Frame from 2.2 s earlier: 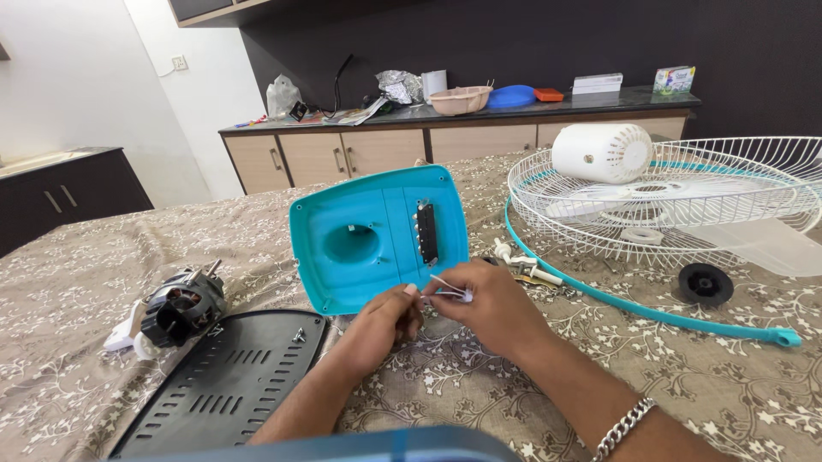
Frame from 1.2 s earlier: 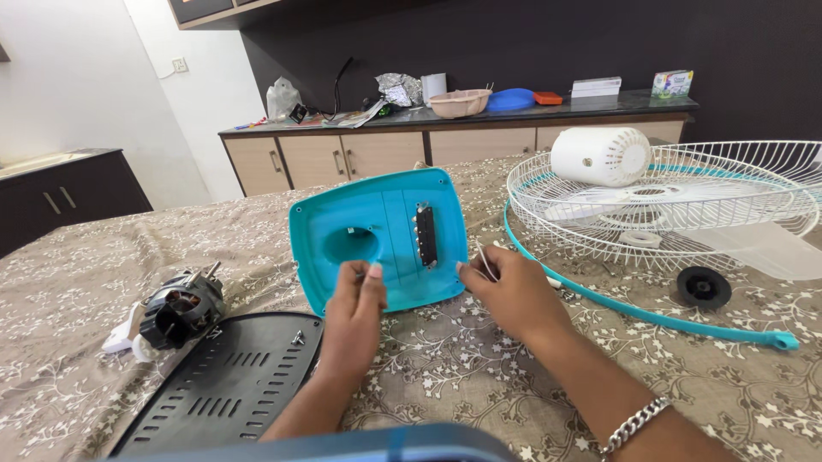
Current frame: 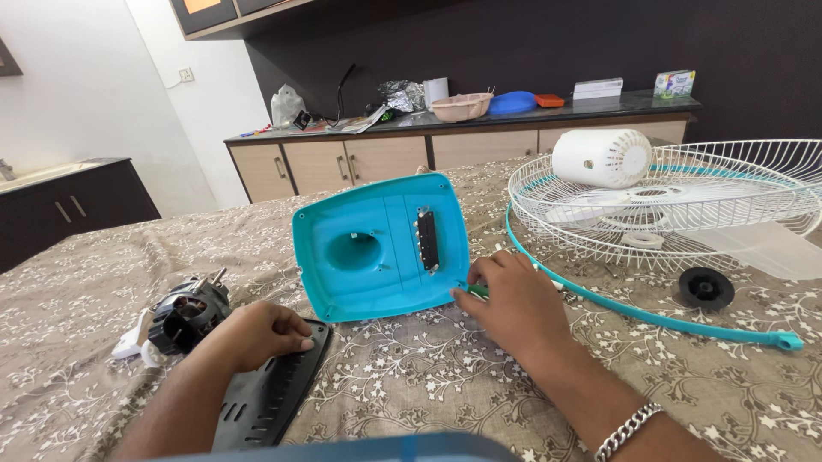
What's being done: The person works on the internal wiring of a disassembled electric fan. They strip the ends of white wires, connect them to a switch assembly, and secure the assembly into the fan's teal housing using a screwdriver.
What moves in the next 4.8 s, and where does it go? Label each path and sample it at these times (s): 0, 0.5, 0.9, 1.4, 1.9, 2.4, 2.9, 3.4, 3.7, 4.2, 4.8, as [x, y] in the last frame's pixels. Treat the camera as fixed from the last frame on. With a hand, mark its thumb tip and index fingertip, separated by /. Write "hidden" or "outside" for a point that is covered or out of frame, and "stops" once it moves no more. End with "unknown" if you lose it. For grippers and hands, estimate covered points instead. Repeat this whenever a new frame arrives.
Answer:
bunch of small screws: hidden hidden hidden hidden [425, 330] [447, 319] [445, 317] [437, 314] [440, 312] [426, 304] [389, 337]
left hand: [307, 348]/[304, 334] [304, 338]/[296, 341] [303, 338]/[298, 340] [338, 319]/[346, 321] [406, 307]/[407, 303] [224, 343]/[205, 317] [247, 331]/[235, 314] [315, 311]/[295, 297] [341, 306]/[326, 313] [376, 303]/[411, 311] [359, 310]/[395, 305]
right hand: [455, 297]/[475, 285] [446, 300]/[461, 295] [431, 304]/[449, 303] [429, 276]/[406, 304] [438, 298]/[407, 311] [451, 287]/[431, 302] [464, 282]/[425, 303] [435, 298]/[416, 299] [451, 285]/[422, 300] [437, 294]/[416, 292] [447, 275]/[422, 275]

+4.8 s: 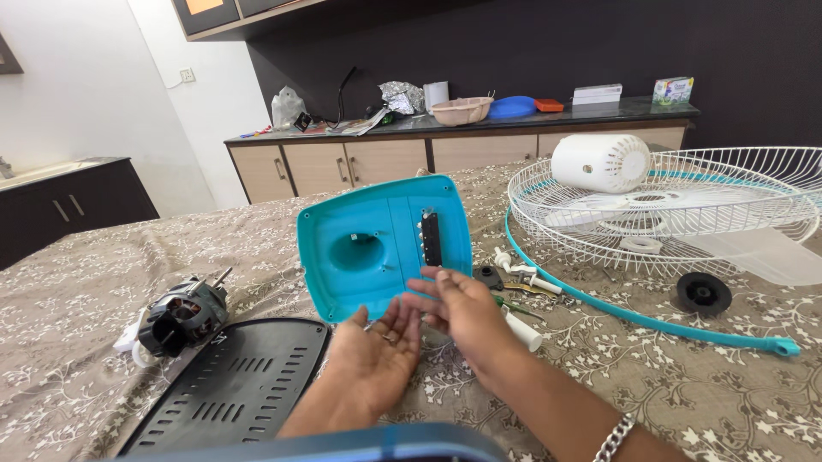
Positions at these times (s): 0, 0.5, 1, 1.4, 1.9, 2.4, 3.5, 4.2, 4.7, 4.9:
bunch of small screws: [389, 339] [343, 346] [296, 354] stops
left hand: [360, 311]/[396, 307] [301, 333]/[303, 351] [296, 293]/[294, 304] [386, 315]/[386, 287] [395, 324]/[397, 305] [381, 337]/[369, 327] [333, 288]/[307, 267] [319, 302]/[306, 280] [322, 316]/[300, 281] [330, 313]/[298, 273]
right hand: [448, 277]/[423, 277] [417, 304]/[414, 319] [421, 311]/[405, 310] [425, 285]/[394, 310] [406, 290]/[377, 323] [395, 324]/[382, 343] [473, 296]/[499, 298] [506, 297]/[507, 286] [529, 320]/[531, 304] [528, 281]/[536, 280]

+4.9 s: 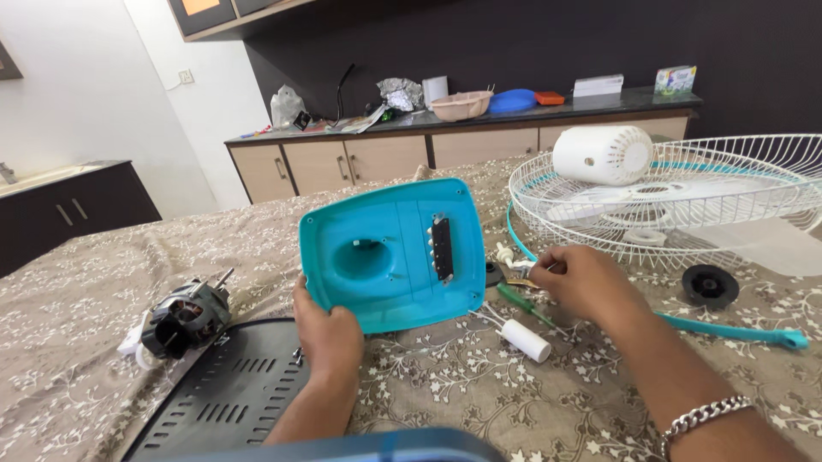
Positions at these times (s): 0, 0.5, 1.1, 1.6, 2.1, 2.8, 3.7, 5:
white capacitor with wires: [525, 340] [525, 340] [525, 340] [525, 340] [527, 340] [492, 329] [463, 292] [435, 305]
black switch assembly with white buttons: [441, 248] [441, 248] [441, 248] [441, 248] [441, 248] [435, 234] [431, 241] [368, 295]
small black plastic piece: [493, 273] [492, 264] [501, 258] hidden hidden hidden hidden hidden
left hand: [333, 311]/[300, 271] [332, 313]/[306, 272] [334, 312]/[307, 272] [347, 301]/[305, 261] [437, 277]/[413, 251] [450, 252]/[420, 246] [448, 251]/[414, 242] [357, 294]/[365, 272]
right hand: [532, 276]/[540, 275] [485, 278]/[500, 261] [506, 259]/[517, 243] [485, 280]/[513, 284] [499, 325]/[503, 317] [483, 284]/[481, 305] [459, 249]/[450, 266] [416, 303]/[409, 288]

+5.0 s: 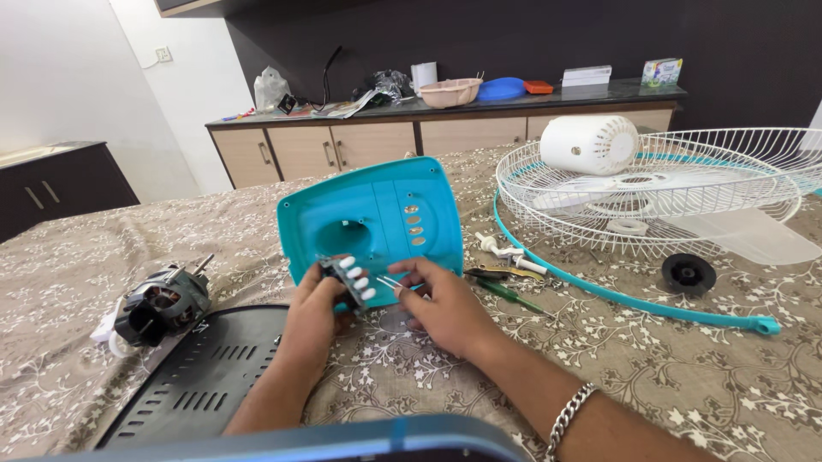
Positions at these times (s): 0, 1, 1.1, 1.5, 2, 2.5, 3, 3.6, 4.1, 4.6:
white capacitor with wires: [417, 293] [436, 326] [438, 326] [440, 327] [440, 329] [440, 323] [436, 308] stops
black switch assembly with white buttons: [347, 282] [349, 292] [350, 289] [347, 284] [363, 282] [378, 287] [378, 289] stops
left hand: [339, 282]/[348, 260] [355, 274]/[365, 273] [344, 272]/[357, 273] [331, 268]/[355, 267] [337, 279]/[360, 257] [374, 286]/[374, 257] [380, 294]/[374, 257] stops
right hand: [399, 291]/[392, 276] [404, 285]/[403, 269] [402, 285]/[398, 277] [400, 286]/[396, 286] [405, 283]/[397, 280] [405, 281]/[399, 281] [405, 289]/[405, 287] stops

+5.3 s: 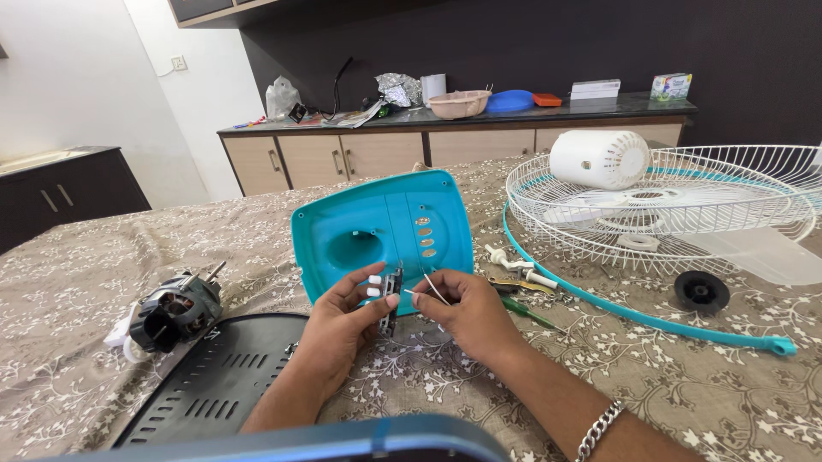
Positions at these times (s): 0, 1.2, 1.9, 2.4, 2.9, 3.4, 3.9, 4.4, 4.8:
white capacitor with wires: [444, 321] [444, 320] [445, 322] [444, 320] [440, 307] [436, 299] [439, 306] [450, 302] [451, 302]
black switch assembly with white buttons: [389, 299] [390, 301] [389, 300] [389, 298] [395, 299] [410, 296] [404, 298] stops
left hand: [392, 303]/[385, 270] [393, 306]/[386, 271] [393, 305]/[387, 271] [393, 304]/[386, 270] [397, 306]/[391, 272] [404, 317]/[403, 278] [408, 317]/[404, 278] [403, 309]/[390, 274] [406, 310]/[391, 273]
right hand: [417, 300]/[416, 300] [418, 300]/[419, 300] [417, 302]/[419, 301] [416, 302]/[417, 301] [418, 301]/[421, 305] [401, 310]/[428, 309] [412, 300]/[418, 302] stops

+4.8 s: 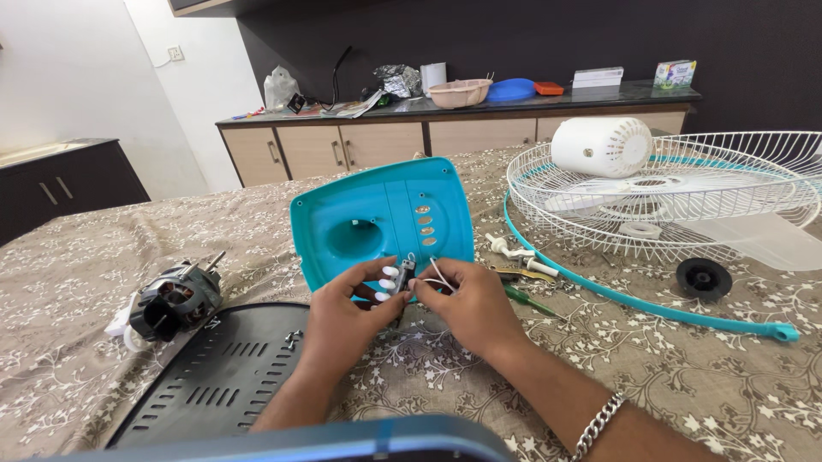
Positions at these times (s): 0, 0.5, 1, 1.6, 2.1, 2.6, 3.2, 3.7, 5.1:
white capacitor with wires: [451, 290] [454, 292] [455, 289] [458, 290] [456, 290] [445, 279] [433, 296] stops
black switch assembly with white buttons: [401, 282] [400, 284] [401, 288] [401, 295] [406, 297] [395, 288] [384, 288] [388, 285] [391, 287]
left hand: [405, 298]/[390, 261] [398, 292]/[387, 257] [399, 292]/[389, 260] [393, 290]/[394, 271] [402, 292]/[404, 269] [391, 284]/[387, 262] [379, 276]/[379, 261] stops
right hand: [415, 286]/[419, 289] [418, 286]/[420, 287] [420, 286]/[420, 288] [420, 296]/[428, 286] [428, 292]/[442, 291] [423, 272]/[426, 266] [415, 303]/[403, 288] [410, 297]/[413, 288] [409, 303]/[410, 283]

